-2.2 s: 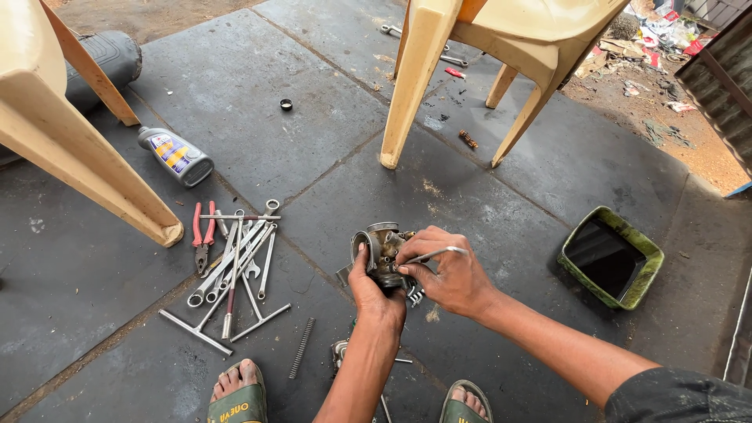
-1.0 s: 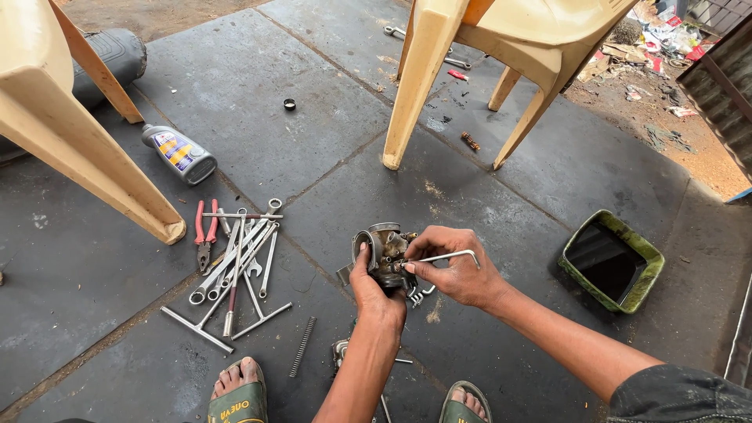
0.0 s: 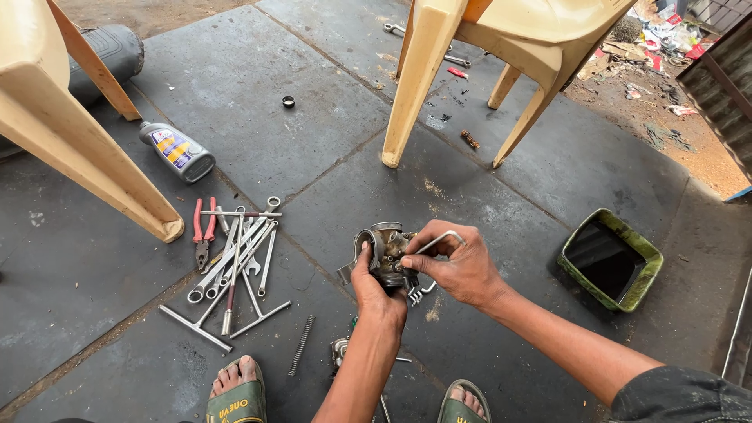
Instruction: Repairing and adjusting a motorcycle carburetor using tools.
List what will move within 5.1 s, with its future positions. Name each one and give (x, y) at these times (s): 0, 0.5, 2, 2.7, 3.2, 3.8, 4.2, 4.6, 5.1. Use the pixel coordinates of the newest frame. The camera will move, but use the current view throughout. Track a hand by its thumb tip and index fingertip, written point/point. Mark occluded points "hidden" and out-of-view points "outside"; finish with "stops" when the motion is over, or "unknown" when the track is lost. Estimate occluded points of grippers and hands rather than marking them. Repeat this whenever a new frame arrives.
metal carburetor body: (383, 255) (383, 255) (381, 254) (364, 267) (352, 265) (360, 257) (368, 245) (370, 245) (366, 240)
silver L-shaped hex key: (432, 243) (438, 244) (436, 220) (398, 343) (382, 401) stops
left hand: (363, 245)/(379, 242) (359, 247)/(375, 242) (357, 245)/(372, 239) (340, 249)/(354, 245) (328, 248)/(342, 246) (337, 239)/(353, 237) (345, 235)/(366, 233) (348, 234)/(364, 232) (345, 231)/(352, 227)
right hand: (402, 264)/(409, 255) (405, 261)/(419, 253) (428, 227)/(419, 223) (409, 352)/(408, 347) (390, 344)/(370, 303) (417, 259)/(414, 256) (376, 273)/(396, 254) (380, 274)/(395, 252) (393, 273)/(405, 263)

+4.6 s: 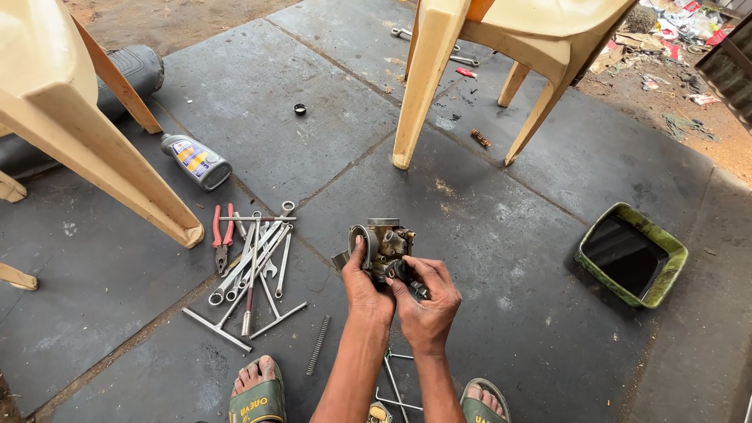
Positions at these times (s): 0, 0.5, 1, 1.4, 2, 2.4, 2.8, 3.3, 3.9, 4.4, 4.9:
metal carburetor body: (381, 249) (376, 245) (350, 234) (358, 233) (361, 234) (363, 233) (365, 233) (368, 235) (387, 252) (367, 229) (370, 238)
small dark metal valve housing: (403, 273) (412, 275) (418, 271) (414, 275) (409, 271) (412, 288) (411, 309) (444, 286) (456, 299) (422, 289) hidden
left hand: (358, 239)/(374, 236) (355, 237)/(362, 232) (326, 227)/(337, 220) (333, 225)/(349, 216) (333, 229)/(353, 214) (335, 229)/(353, 215) (337, 225)/(355, 214) (332, 232)/(361, 211) (344, 225)/(367, 204) (334, 223)/(356, 213) (342, 224)/(360, 217)
right hand: (390, 278)/(404, 256) (403, 277)/(415, 266) (413, 275)/(420, 260) (414, 280)/(423, 255) (416, 275)/(420, 269) (433, 267)/(425, 269) (402, 282)/(401, 276) (425, 276)/(433, 253) (426, 282)/(440, 255) (411, 279)/(391, 250) (408, 328)/(403, 319)

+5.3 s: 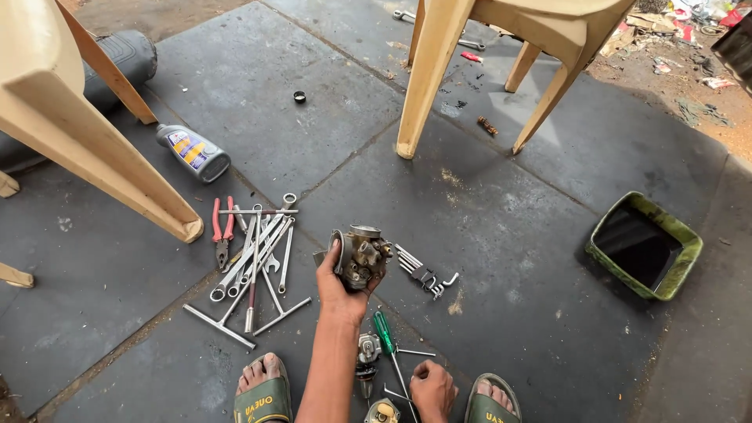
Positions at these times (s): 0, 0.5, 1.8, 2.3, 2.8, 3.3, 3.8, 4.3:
metal carburetor body: (361, 257) (364, 256) (367, 259) (366, 245) (369, 232) (374, 231) stops
silver L-shaped hex key: (416, 352) (416, 352) (415, 343) (408, 220) (379, 231) (385, 230) (380, 237) (381, 241)
left hand: (336, 242)/(353, 237) (341, 240)/(357, 237) (343, 243)/(361, 240) (340, 234)/(360, 226) (341, 226)/(361, 217) (345, 227)/(364, 218) stops
right hand: (418, 380)/(416, 376) (391, 377)/(391, 369) (425, 352)/(414, 330) (426, 228)/(431, 224) (419, 257)/(403, 244) (415, 256)/(403, 242) (411, 268)/(399, 253) (420, 275)/(404, 258)

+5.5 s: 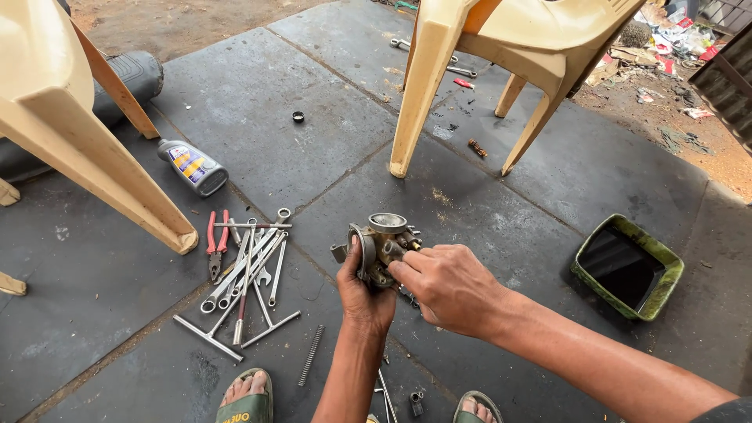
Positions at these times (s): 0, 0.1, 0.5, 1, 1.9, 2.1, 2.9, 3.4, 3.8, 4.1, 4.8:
silver L-shaped hex key: hidden hidden hidden hidden hidden hidden hidden (405, 265) (407, 268) (406, 266) (422, 269)
right hand: (417, 276)/(400, 266) (418, 279)/(401, 269) (420, 285)/(398, 265) (417, 280)/(401, 264) (429, 284)/(416, 278) (426, 285)/(408, 273) (424, 288)/(406, 272) (440, 279)/(418, 263) (435, 289)/(418, 269) (437, 284)/(417, 266) (442, 270)/(434, 260)

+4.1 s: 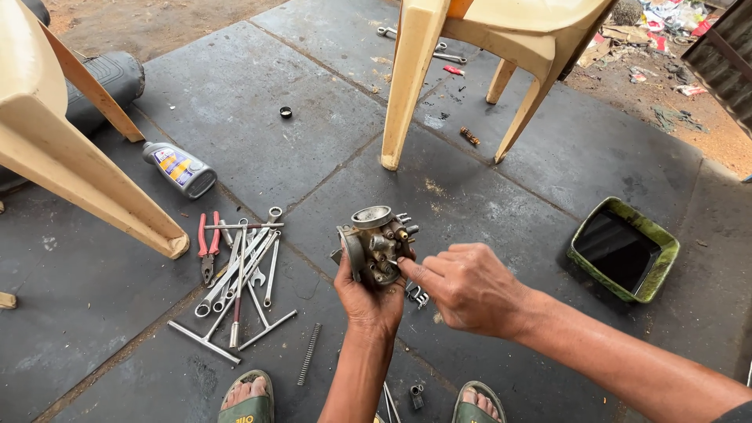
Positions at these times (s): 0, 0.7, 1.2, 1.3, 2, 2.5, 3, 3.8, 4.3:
silver L-shaped hex key: (395, 262) (412, 264) (402, 250) (402, 253) (400, 267) (391, 265) (385, 265) (384, 273) (374, 292)
left hand: (342, 243)/(369, 227) (338, 240)/(364, 228) (330, 242)/(364, 226) stops
right hand: (427, 278)/(406, 261) (432, 264)/(423, 254) (432, 264)/(419, 253) (433, 264)/(419, 254) (431, 282)/(413, 268) (416, 281)/(401, 265) (412, 282)/(399, 267) (408, 285)/(396, 272) (402, 298)/(388, 289)

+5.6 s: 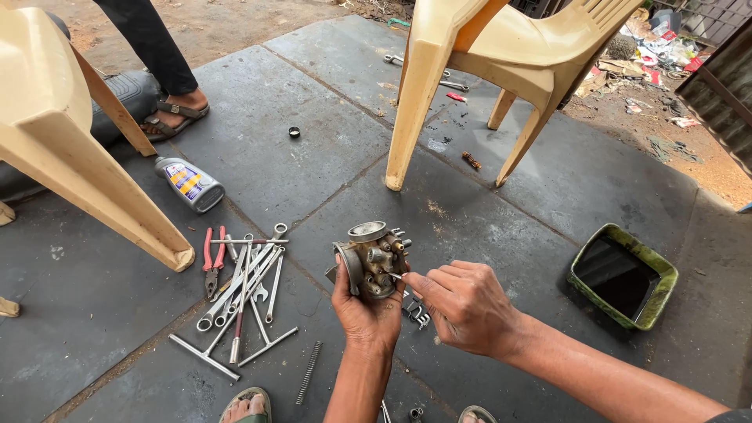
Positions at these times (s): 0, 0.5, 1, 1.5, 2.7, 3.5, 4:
metal carburetor body: (371, 261) (361, 259) (383, 259) (396, 258) (430, 253) (432, 262) (431, 265)
silver L-shaped hex key: (397, 276) (404, 273) (426, 273) (430, 248) (438, 206) (427, 223) (426, 223)
left hand: (336, 259)/(361, 243) (339, 263)/(338, 248) (350, 259)/(351, 251) (368, 256)/(376, 252) (382, 255)/(392, 245) (408, 283)/(389, 246) (402, 269)/(408, 273)
right hand: (422, 294)/(406, 279) (416, 294)/(411, 295) (441, 292)/(437, 291) (429, 283)/(429, 273) (454, 227)/(434, 237) (446, 225)/(424, 241) (445, 225)/(425, 245)

